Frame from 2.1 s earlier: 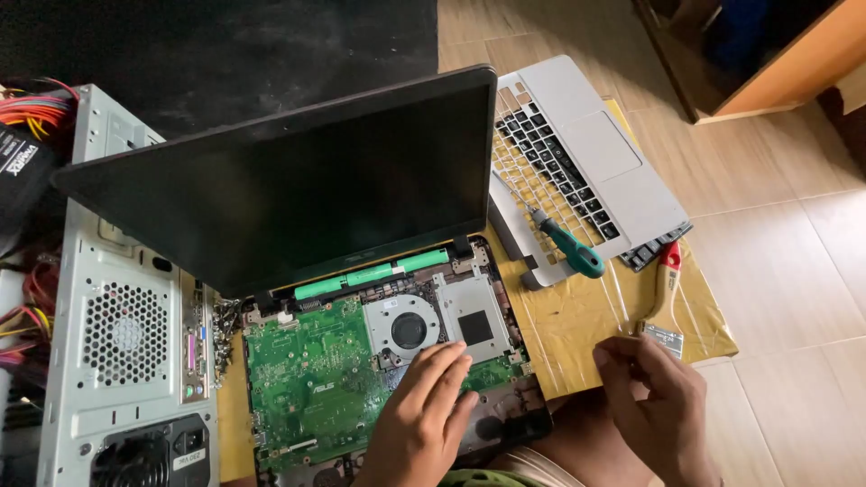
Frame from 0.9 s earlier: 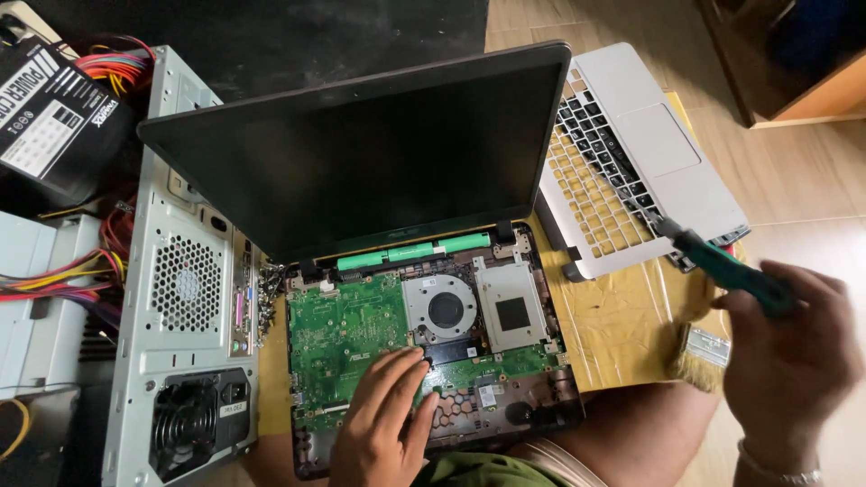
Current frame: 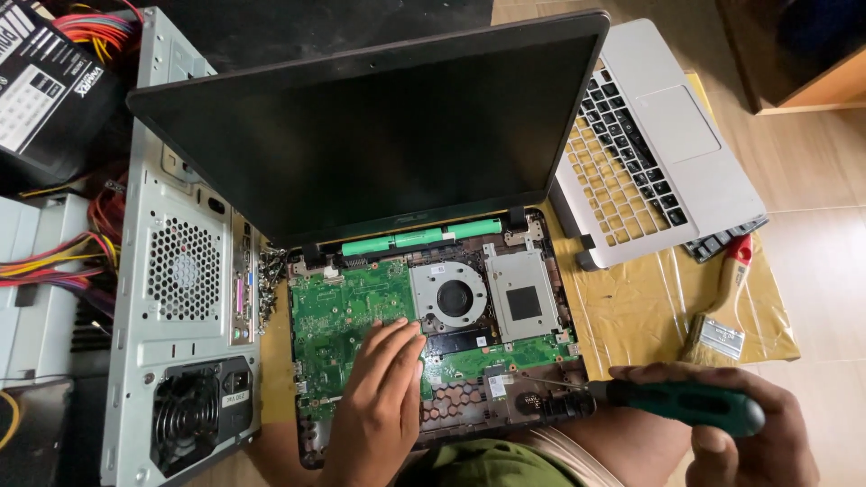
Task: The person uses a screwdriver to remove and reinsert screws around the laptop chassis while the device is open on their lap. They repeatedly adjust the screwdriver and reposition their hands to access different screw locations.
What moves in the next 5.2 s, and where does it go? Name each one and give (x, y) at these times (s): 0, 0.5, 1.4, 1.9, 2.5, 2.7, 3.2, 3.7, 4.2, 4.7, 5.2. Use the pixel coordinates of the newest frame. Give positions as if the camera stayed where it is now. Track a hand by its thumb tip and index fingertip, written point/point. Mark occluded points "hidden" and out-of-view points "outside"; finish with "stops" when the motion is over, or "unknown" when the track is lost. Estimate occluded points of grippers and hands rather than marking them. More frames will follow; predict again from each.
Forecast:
green-handled screwdriver: (649, 398) (640, 391) (737, 376) (743, 364) (741, 401) (735, 414) (724, 420) (666, 380) (632, 237) (575, 202) (521, 195)
left hand: (420, 366)/(421, 333) (432, 369)/(424, 335) (582, 387)/(565, 357) (586, 373)/(572, 351) (558, 403)/(546, 399) (557, 418)/(543, 412) (553, 429)/(538, 436) (513, 412)/(502, 406) (494, 396)/(449, 312) (504, 393)/(448, 306) (504, 394)/(452, 306)
right hand: (711, 420)/(705, 381) (695, 412)/(688, 377) (823, 402)/(789, 360) (838, 386)/(798, 342) (855, 417)/(807, 371) (850, 433)/(801, 384) (834, 434)/(782, 380) (688, 383)/(748, 315) (654, 247)/(731, 171) (592, 210)/(646, 141) (569, 209)/(573, 134)

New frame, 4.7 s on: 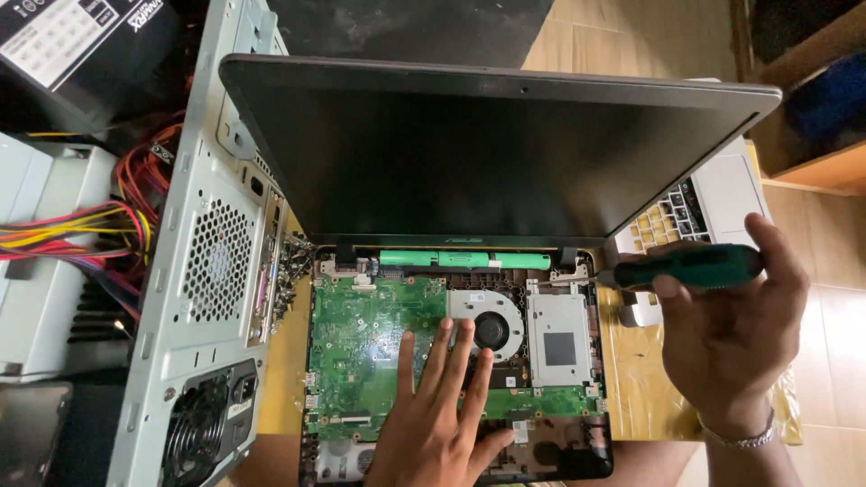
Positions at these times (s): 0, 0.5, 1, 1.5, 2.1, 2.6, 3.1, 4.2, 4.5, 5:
green-handled screwdriver: (659, 271) (633, 264) (614, 266) (613, 267) (622, 274) (620, 254) (605, 247) (608, 267) (599, 265) (612, 248)
left hand: (521, 439)/(492, 346) (519, 439)/(492, 344) (522, 439)/(491, 348) (521, 436)/(492, 348) (562, 350)/(554, 299) (600, 290)/(610, 248) (574, 288)/(578, 251) (561, 292)/(589, 284) (562, 292)/(573, 297) (553, 293)/(585, 278)
right hand: (670, 281)/(752, 227) (674, 288)/(715, 217) (634, 292)/(672, 225) (611, 268)/(656, 229) (610, 284)/(646, 222) (609, 275)/(672, 187) (564, 279)/(575, 231) (556, 306)/(592, 278) (559, 307)/(583, 272) (569, 277)/(587, 262)

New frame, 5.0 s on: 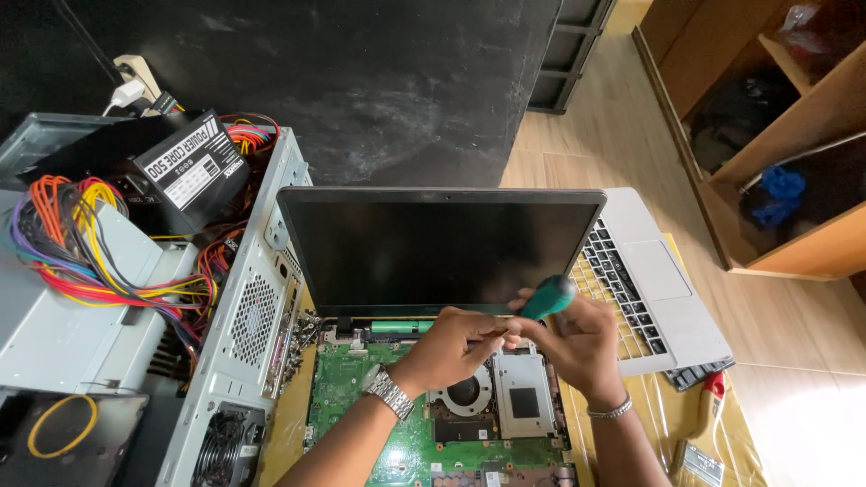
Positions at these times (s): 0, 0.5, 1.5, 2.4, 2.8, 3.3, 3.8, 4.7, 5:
green-handled screwdriver: (541, 302) (579, 295) (590, 295) (590, 280) (607, 284) (628, 289) (630, 295) (646, 299) (751, 443)
left hand: (503, 340)/(525, 325) (488, 350)/(515, 329) (499, 329)/(504, 318) (508, 326)/(516, 313) (508, 324)/(512, 315) (505, 324)/(504, 311) (503, 329)/(499, 310) (518, 354)/(510, 305) (540, 415)/(552, 374)
right hand: (514, 326)/(525, 313) (550, 307)/(566, 280) (555, 308)/(573, 278) (563, 289)/(578, 262) (581, 288)/(593, 261) (612, 293)/(615, 265) (609, 304)/(613, 272) (616, 304)/(626, 275) (718, 447)/(724, 407)

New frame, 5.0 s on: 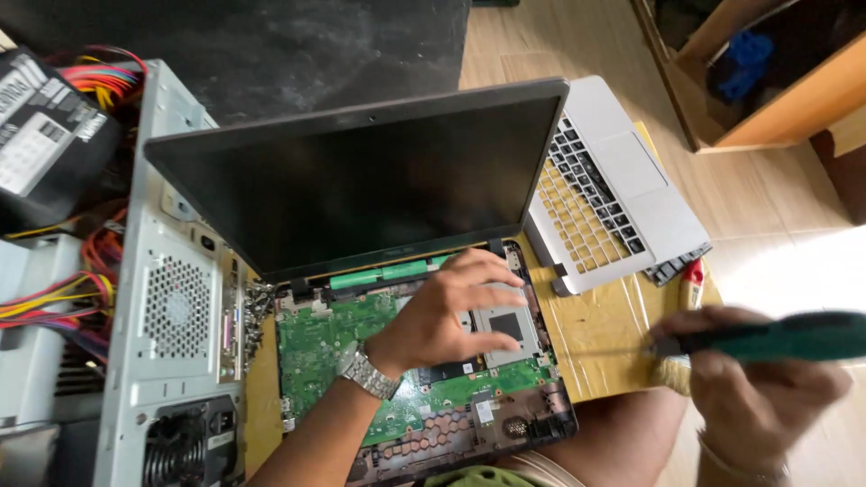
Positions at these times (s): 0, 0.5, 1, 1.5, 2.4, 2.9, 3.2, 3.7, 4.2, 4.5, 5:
green-handled screwdriver: (737, 342) (659, 380) (645, 381) (595, 383) (606, 386) (601, 386) (618, 393) (601, 380) (597, 392) (603, 383) (602, 384)
left hand: (518, 351)/(526, 305) (513, 390)/(539, 364) (516, 392)/(541, 368) (515, 393)/(536, 378) (519, 394)/(537, 371) (520, 397)/(538, 374) (553, 410)/(576, 364) (584, 409)/(606, 358) (591, 414)/(589, 394) (601, 408)/(595, 389) (594, 406)/(601, 394)
right hand: (705, 353)/(709, 308) (620, 393)/(646, 353) (596, 388)/(626, 363) (568, 397)/(641, 374) (617, 411)/(664, 380) (611, 412)/(654, 378) (578, 384)/(684, 391) (578, 385)/(637, 357) (579, 418)/(617, 382) (578, 391)/(632, 368) (586, 409)/(625, 367)

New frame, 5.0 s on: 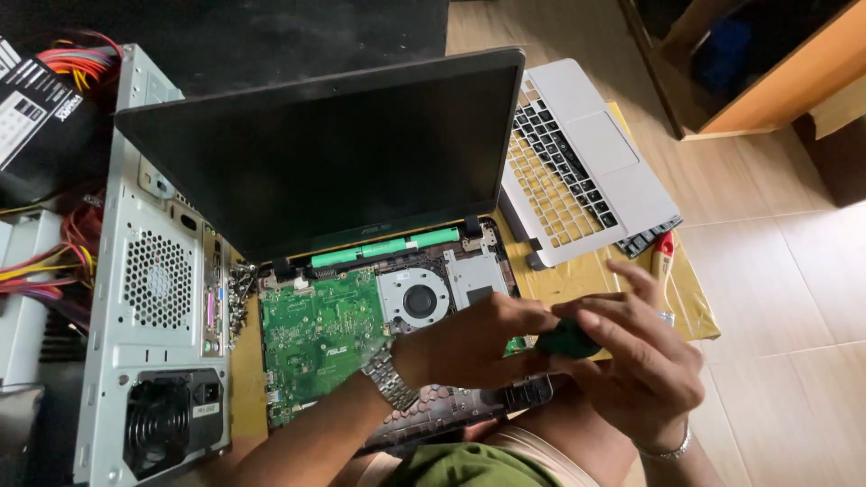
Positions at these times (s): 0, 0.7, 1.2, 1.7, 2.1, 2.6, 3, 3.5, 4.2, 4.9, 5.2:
green-handled screwdriver: (563, 340) (557, 334) (572, 340) (549, 340) (572, 338) (555, 348) (579, 337) (672, 345) (709, 312) (703, 336) (683, 341)
left hand: (557, 363)/(565, 352) (552, 357)/(567, 341) (560, 363)/(571, 340) (547, 366)/(559, 355) (558, 359)/(578, 343) (553, 374)/(563, 355) (522, 370)/(552, 326) (555, 375)/(548, 357) (570, 300)/(561, 298) (528, 315)/(536, 309) (505, 332)/(515, 326)
right hand: (547, 363)/(579, 318) (543, 356)/(564, 303) (537, 352)/(603, 325) (535, 362)/(556, 316) (535, 346)/(603, 319) (539, 372)/(559, 338) (557, 350)/(592, 308) (693, 361)/(761, 326) (727, 317)/(793, 299) (752, 354)/(796, 337) (728, 361)/(779, 337)

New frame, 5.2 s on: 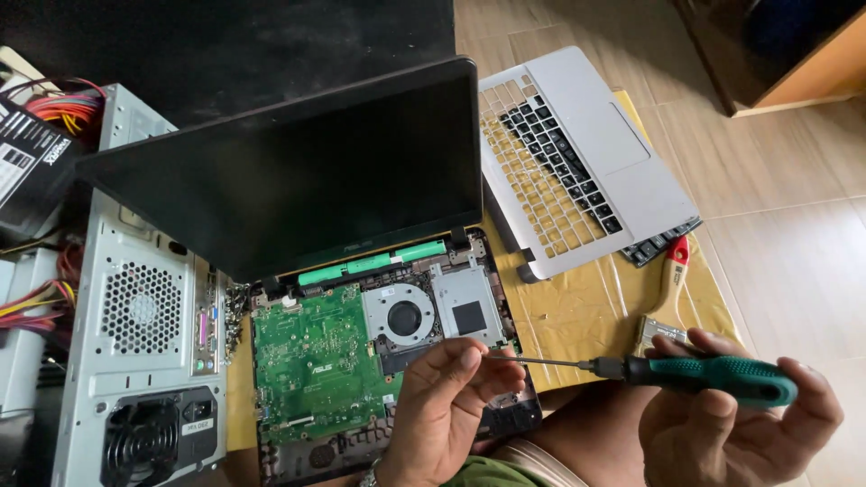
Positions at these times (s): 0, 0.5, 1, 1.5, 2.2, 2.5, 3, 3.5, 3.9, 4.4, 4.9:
green-handled screwdriver: (670, 372) (627, 392) (641, 393) (615, 378) (497, 404) (554, 392) (577, 408) (600, 427) (636, 415) (588, 419) (616, 420)
left hand: (476, 356)/(488, 348) (446, 385)/(455, 374) (486, 426)/(474, 377) (494, 431)/(485, 373) (486, 432)/(476, 378) (482, 419)/(474, 376) (473, 406)/(467, 376) (474, 415)/(457, 405) (460, 397)/(455, 389) (471, 401)/(466, 389) (479, 411)/(476, 385)
right hand: (717, 401)/(786, 373) (670, 414)/(733, 384) (681, 399)/(755, 384) (633, 374)/(708, 366) (496, 426)/(506, 386) (557, 412)/(606, 370) (559, 424)/(591, 376) (629, 439)/(717, 424) (663, 417)/(756, 403) (576, 423)/(638, 393) (611, 421)/(613, 399)

